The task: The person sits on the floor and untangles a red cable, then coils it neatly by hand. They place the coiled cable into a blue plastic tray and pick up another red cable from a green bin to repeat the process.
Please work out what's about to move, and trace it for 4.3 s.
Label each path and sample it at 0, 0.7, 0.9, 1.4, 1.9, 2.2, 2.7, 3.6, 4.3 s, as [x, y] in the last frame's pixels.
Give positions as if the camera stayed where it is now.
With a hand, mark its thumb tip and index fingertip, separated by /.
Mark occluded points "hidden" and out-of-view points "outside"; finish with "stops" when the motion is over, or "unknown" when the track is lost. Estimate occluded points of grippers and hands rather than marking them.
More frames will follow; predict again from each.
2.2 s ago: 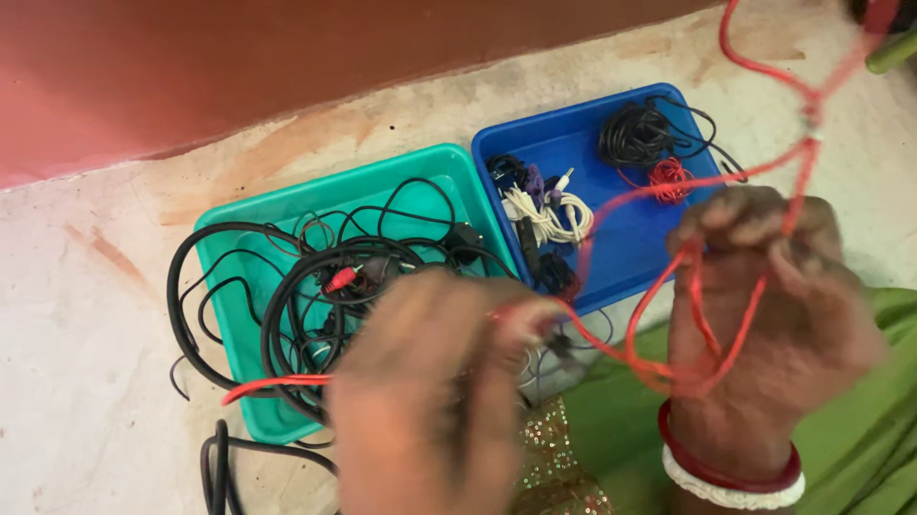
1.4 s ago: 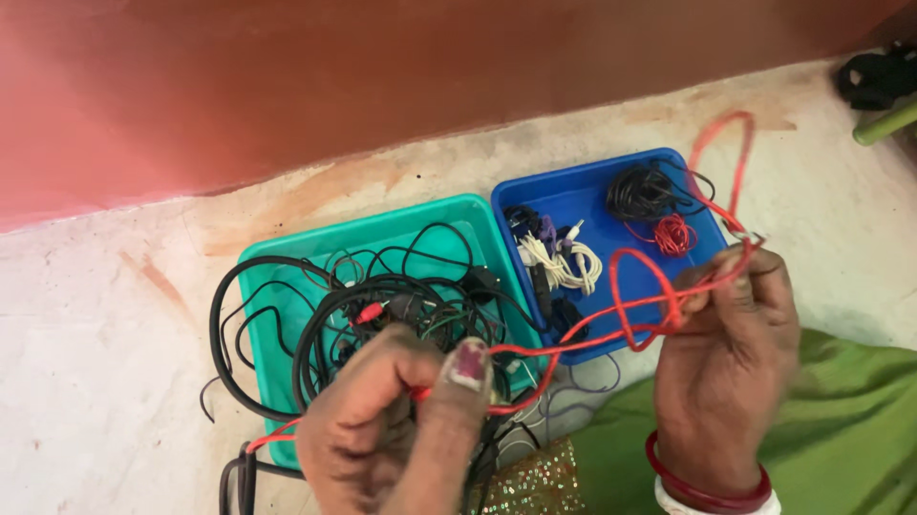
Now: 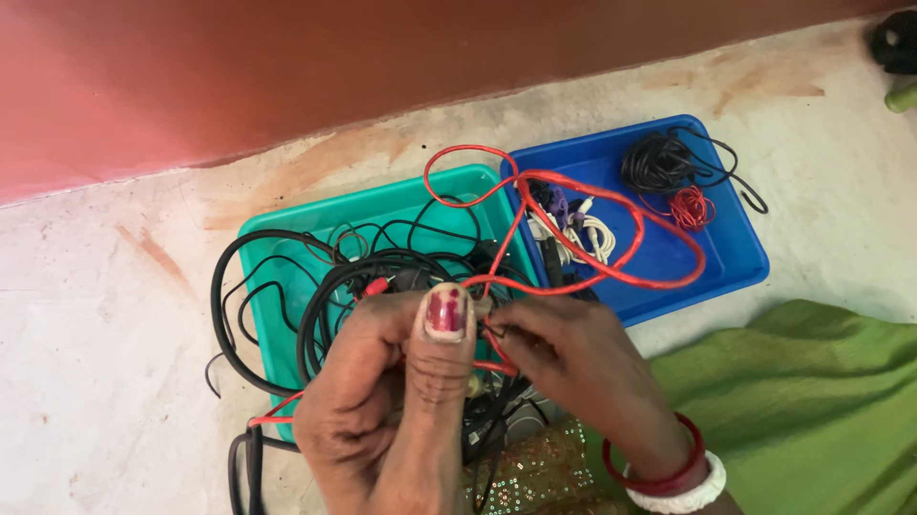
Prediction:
long red cable: [537, 279] [554, 277] [584, 308] [601, 359] [614, 305] [465, 237] [579, 240] [594, 340] [659, 344]
left hand: [448, 311]/[459, 312] [489, 299]/[503, 300] [543, 329]/[555, 319] [325, 354]/[402, 369] [462, 353]/[514, 323] [454, 315]/[521, 255] [615, 354]/[620, 295] [575, 315]/[570, 301] [637, 369]/[584, 311]
right hand: [503, 346]/[498, 320] [640, 321]/[604, 309] [523, 348]/[517, 304] [666, 366]/[679, 332] [633, 385]/[616, 278] [551, 368]/[566, 278] [571, 327]/[600, 287] [588, 354]/[565, 303] [768, 244]/[728, 266]

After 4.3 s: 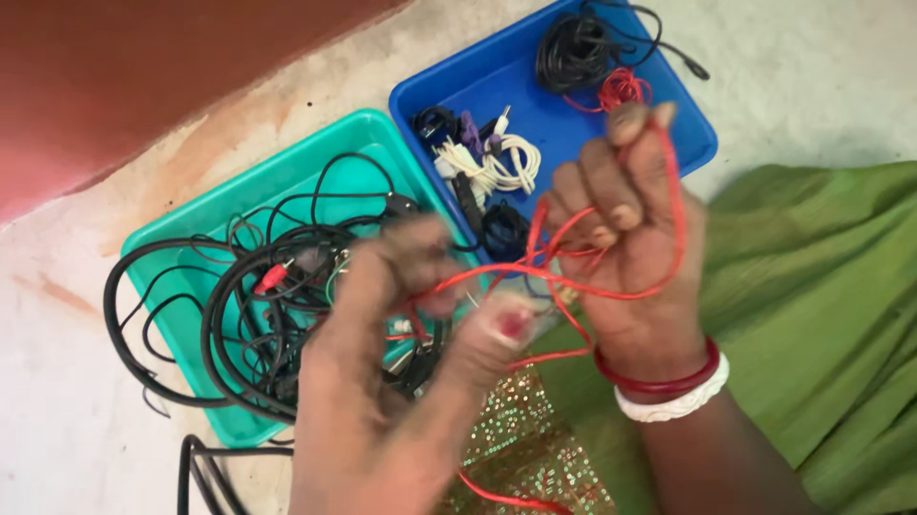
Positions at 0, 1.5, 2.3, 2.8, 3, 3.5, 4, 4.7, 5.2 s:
long red cable: [552, 275] [527, 264] [518, 253] [504, 332] [612, 339] [451, 299] [464, 238] [518, 260] [519, 229]
left hand: [506, 316]/[455, 258] [458, 296]/[462, 294] [468, 345]/[479, 297] [473, 294]/[419, 268] [590, 369]/[536, 347] [477, 286]/[474, 287] [460, 273]/[440, 271] [465, 295]/[459, 263] [428, 318]/[416, 299]
right hand: [670, 126]/[627, 164] [552, 316]/[568, 213] [462, 277]/[485, 244] [488, 337]/[519, 279] [579, 284]/[589, 248] [556, 286]/[566, 267] [506, 252]/[524, 208] [604, 194]/[592, 195] [585, 195]/[592, 180]

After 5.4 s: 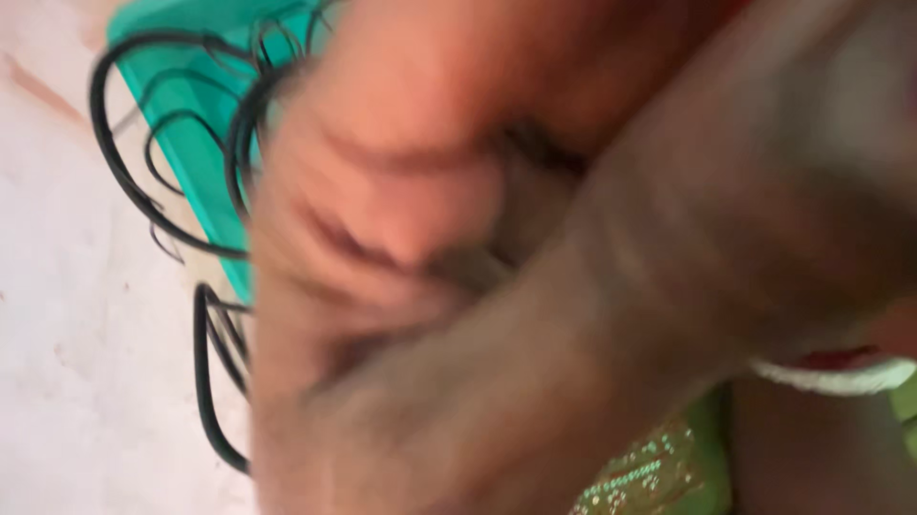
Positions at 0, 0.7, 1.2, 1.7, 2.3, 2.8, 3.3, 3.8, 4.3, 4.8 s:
long red cable: [693, 106] [625, 168] [801, 165] [519, 140] [717, 166] [547, 58] [579, 144] [573, 153] [521, 122] [602, 199]
left hand: [518, 191]/[512, 161] [526, 148]/[550, 95] [684, 222]/[675, 192] [517, 45]/[554, 6] [702, 137]/[683, 198] [647, 33]/outside [589, 143]/[577, 149] [587, 94]/[674, 110] [562, 131]/[520, 174] [614, 156]/[672, 222]
right hand: [758, 75]/[776, 49] [623, 231]/[626, 186] [755, 121]/[721, 104] [570, 284]/[568, 222] [697, 117]/[730, 105] [574, 148]/[550, 105] [588, 224]/[623, 173] [631, 129]/[592, 90] [588, 195]/[611, 168] [645, 140]/[588, 138]

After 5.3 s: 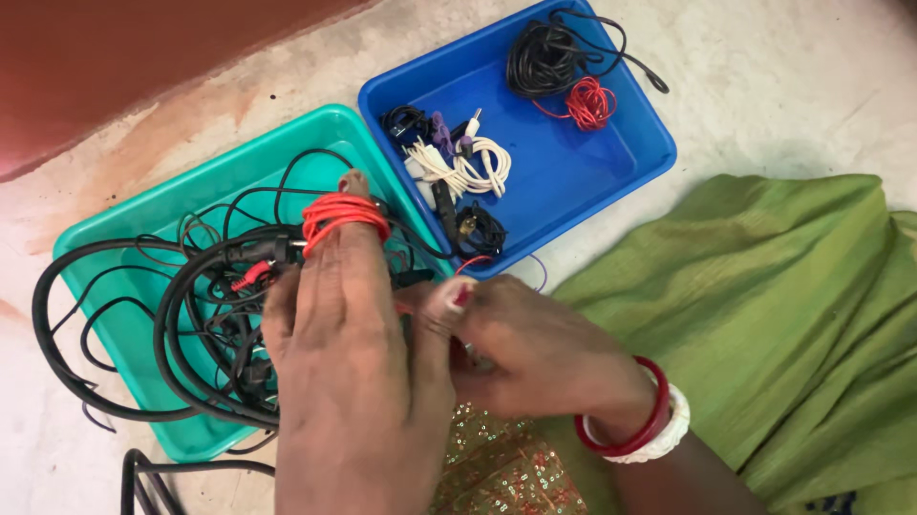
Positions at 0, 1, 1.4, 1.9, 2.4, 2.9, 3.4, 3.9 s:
long red cable: [347, 222] [435, 343] [570, 204] [316, 206] [450, 317] [425, 300] [258, 275] [272, 269]
left hand: [453, 289]/[362, 206] [472, 344]/[427, 384] [437, 281]/[456, 327] [404, 251]/[355, 215] [515, 312]/[466, 355] [351, 279]/[406, 348] [123, 269]/[187, 319] [162, 257]/[213, 325]
right hand: [437, 372]/[384, 309] [447, 283]/[445, 264] [462, 242]/[436, 222] [415, 314]/[427, 288] [504, 282]/[512, 249] [426, 325]/[439, 317] [484, 238]/[482, 254] [568, 177]/[590, 159]

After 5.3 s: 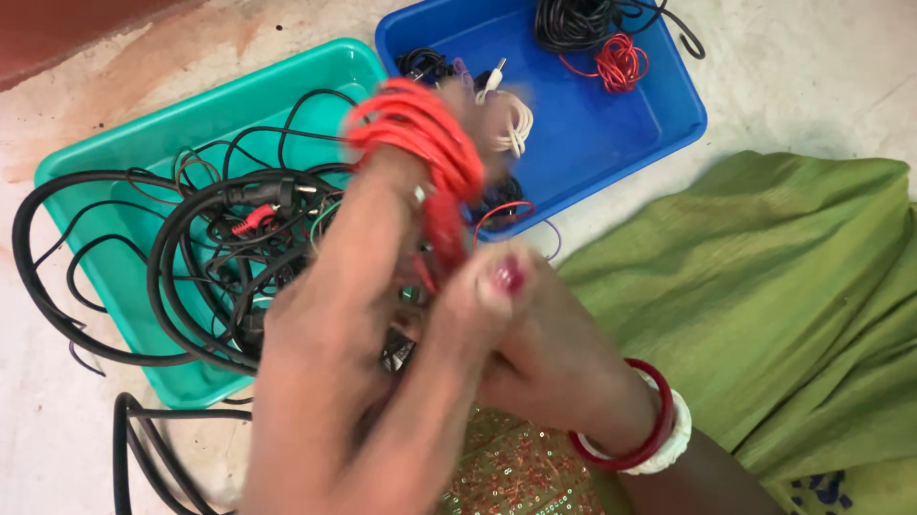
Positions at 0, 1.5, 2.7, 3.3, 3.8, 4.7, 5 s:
long red cable: [418, 143] [444, 196] [579, 312] [526, 275] [572, 312] [442, 195] [511, 306]
left hand: [530, 254]/[445, 123] [511, 222]/[463, 236] [601, 392]/[602, 338] [552, 332]/[550, 279] [568, 355]/[550, 433] [369, 211]/[477, 155] [492, 247]/[519, 277]
right hand: [455, 362]/[437, 321] [535, 287]/[554, 260] [675, 123]/[689, 125] [589, 357]/[569, 202] [670, 313]/[640, 265] [462, 383]/[475, 331] [524, 314]/[568, 294]

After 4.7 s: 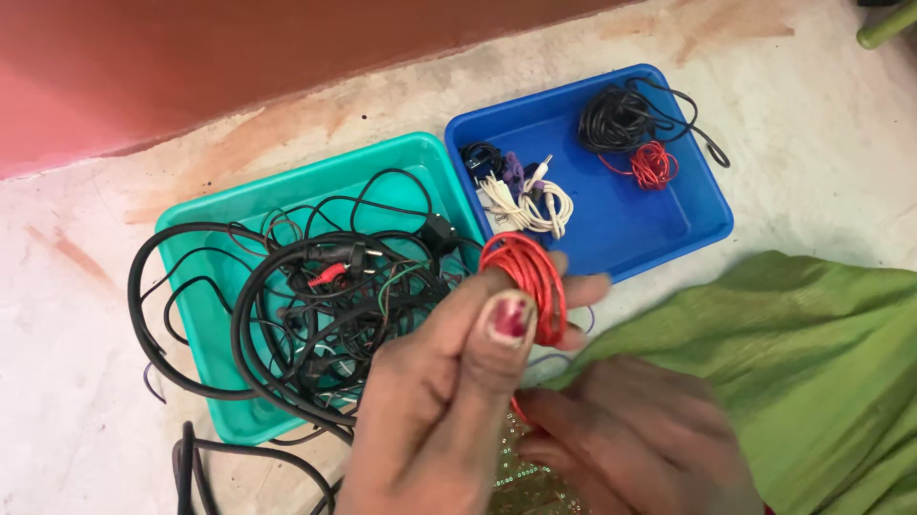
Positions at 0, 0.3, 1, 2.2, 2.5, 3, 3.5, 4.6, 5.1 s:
long red cable: [527, 283] [576, 377] [554, 399] [581, 360] [582, 410] [614, 379] [641, 407] [752, 421] [728, 392]
left hand: [515, 303]/[561, 258] [571, 329]/[578, 353] [623, 395]/[615, 473] [632, 377]/[585, 400] [595, 342]/[627, 403] [575, 321]/[658, 360] [621, 361]/[680, 381] [693, 473]/[710, 432] [701, 453]/[705, 412]
right hand: [521, 444]/[538, 397] [585, 385]/[626, 371] [662, 378]/[628, 367] [641, 313]/[629, 318] [635, 320]/[588, 314] [662, 359]/[631, 324] [698, 400]/[617, 350] [736, 414]/[691, 393] [695, 384]/[670, 382]

